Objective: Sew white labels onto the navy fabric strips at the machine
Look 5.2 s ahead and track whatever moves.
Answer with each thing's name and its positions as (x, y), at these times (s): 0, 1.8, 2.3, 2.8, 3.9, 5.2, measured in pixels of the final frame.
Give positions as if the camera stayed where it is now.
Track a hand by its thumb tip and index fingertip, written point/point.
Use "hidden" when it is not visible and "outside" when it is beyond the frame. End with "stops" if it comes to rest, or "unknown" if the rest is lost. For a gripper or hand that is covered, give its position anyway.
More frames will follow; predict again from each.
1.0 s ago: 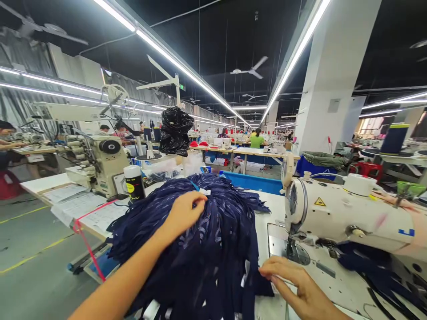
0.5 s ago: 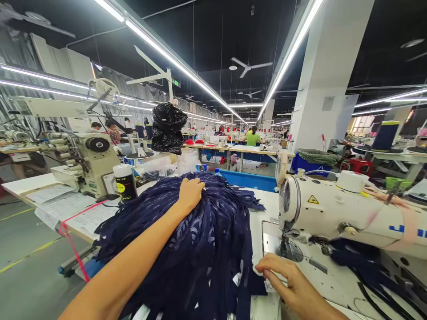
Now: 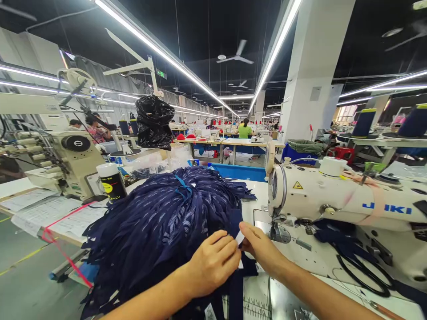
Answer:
navy fabric strip with white label: (236, 229) (238, 191) (285, 247) (278, 246) (262, 239) (262, 239)
left hand: (237, 258)/(242, 256) (234, 217)/(232, 217) (270, 243)/(272, 246) (261, 237)/(269, 239) (253, 254)/(261, 249) (254, 255)/(263, 249)
right hand: (238, 226)/(237, 236) (234, 283)/(231, 241) (245, 300)/(242, 288) (306, 239)/(310, 242) (264, 237)/(258, 229) (266, 239)/(258, 239)

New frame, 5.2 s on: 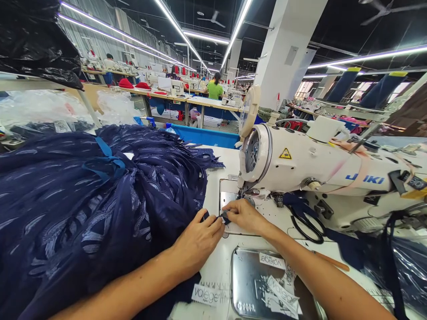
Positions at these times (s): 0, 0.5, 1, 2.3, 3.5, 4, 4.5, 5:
navy fabric strip with white label: (225, 218) (225, 217) (225, 218) (228, 216) (238, 215) (244, 232) (214, 237) (199, 225)
left hand: (215, 238)/(225, 228) (215, 238)/(225, 228) (215, 239)/(225, 227) (215, 235)/(226, 227) (230, 230)/(226, 229) (224, 250)/(227, 233) (201, 254)/(207, 255) (191, 247)/(195, 251)
right hand: (229, 217)/(220, 217) (228, 216)/(219, 213) (230, 218)/(221, 217) (232, 220)/(223, 217) (315, 259)/(308, 254) unknown

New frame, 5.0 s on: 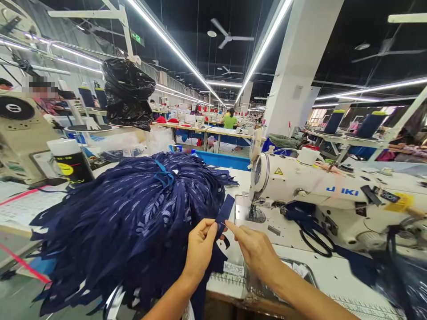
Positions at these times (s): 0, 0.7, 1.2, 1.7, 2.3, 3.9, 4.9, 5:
navy fabric strip with white label: (224, 214) (223, 214) (223, 216) (225, 220) (227, 222) (258, 217) stops
left hand: (220, 224)/(222, 229) (220, 227)/(222, 229) (220, 227)/(222, 230) (221, 226)/(222, 232) (223, 226)/(224, 232) (250, 222)/(246, 226) (248, 222)/(246, 233) (247, 221)/(247, 229)
right hand: (241, 237)/(225, 225) (241, 236)/(224, 224) (242, 238)/(225, 225) (242, 236)/(225, 226) (241, 237)/(226, 224) (312, 291)/outside (254, 239)/(251, 249) (261, 240)/(257, 255)

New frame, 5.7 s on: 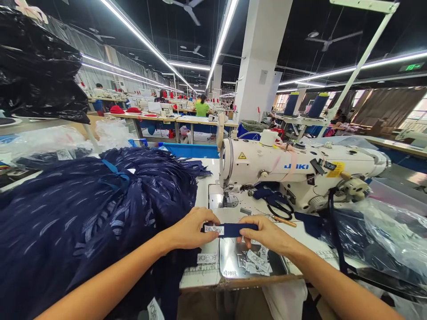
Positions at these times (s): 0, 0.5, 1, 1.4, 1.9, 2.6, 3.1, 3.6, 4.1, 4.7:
navy fabric strip with white label: (230, 230) (231, 229) (230, 234) (231, 216) (240, 212) (230, 210) (228, 209) (226, 203) stops
left hand: (216, 235)/(220, 228) (220, 233)/(218, 235) (216, 238)/(214, 240) (216, 221)/(213, 226) (234, 215)/(232, 219) (226, 213)/(223, 215) (222, 215)/(225, 214) (218, 207)/(223, 206) (217, 203)/(223, 203) (217, 203)/(223, 201)
right hand: (240, 233)/(239, 241) (240, 230)/(239, 239) (237, 235)/(235, 245) (231, 218)/(226, 210) (256, 211)/(251, 211) (234, 210)/(230, 213) (234, 212)/(232, 215) (234, 210)/(229, 209) (235, 207)/(228, 205) (236, 205)/(227, 203)

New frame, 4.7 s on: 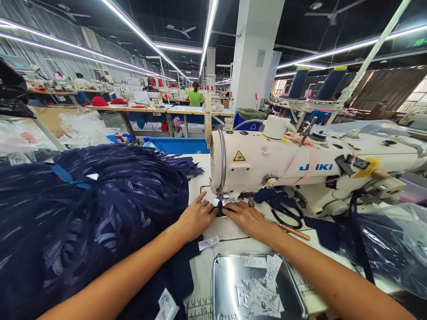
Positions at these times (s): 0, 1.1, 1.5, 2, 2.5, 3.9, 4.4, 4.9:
navy fabric strip with white label: (220, 211) (214, 201) (202, 195) (204, 214) (199, 232) (196, 251) hidden hidden
small grey metal tool: hidden hidden (255, 213) hidden hidden (243, 223) stops
left hand: (210, 214)/(218, 210) (209, 204)/(210, 203) (191, 203)/(192, 207) (199, 219)/(198, 232) (192, 236)/(195, 249) (179, 277)/(177, 281) outside/(30, 269) outside
right hand: (234, 215)/(223, 213) (235, 208)/(230, 204) (260, 210)/(260, 213) (248, 213)/(251, 217) (235, 227)/(240, 231) (206, 253)/(215, 263) (164, 227)/(162, 220) (85, 192)/(87, 194)

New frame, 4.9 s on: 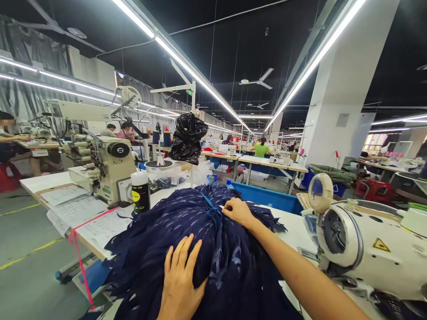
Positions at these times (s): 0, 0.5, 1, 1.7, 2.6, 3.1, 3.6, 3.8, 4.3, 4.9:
navy fabric strip with white label: hidden (262, 224) (333, 275) outside outside outside outside outside outside outside
left hand: (198, 267)/(201, 242) (174, 252)/(183, 232) (304, 304)/(300, 272) (307, 311)/(318, 315) (302, 306)/(308, 309) outside outside outside outside outside
right hand: (224, 211)/(226, 213) (265, 219)/(264, 229) (318, 303)/(314, 303) outside outside outside outside outside outside outside

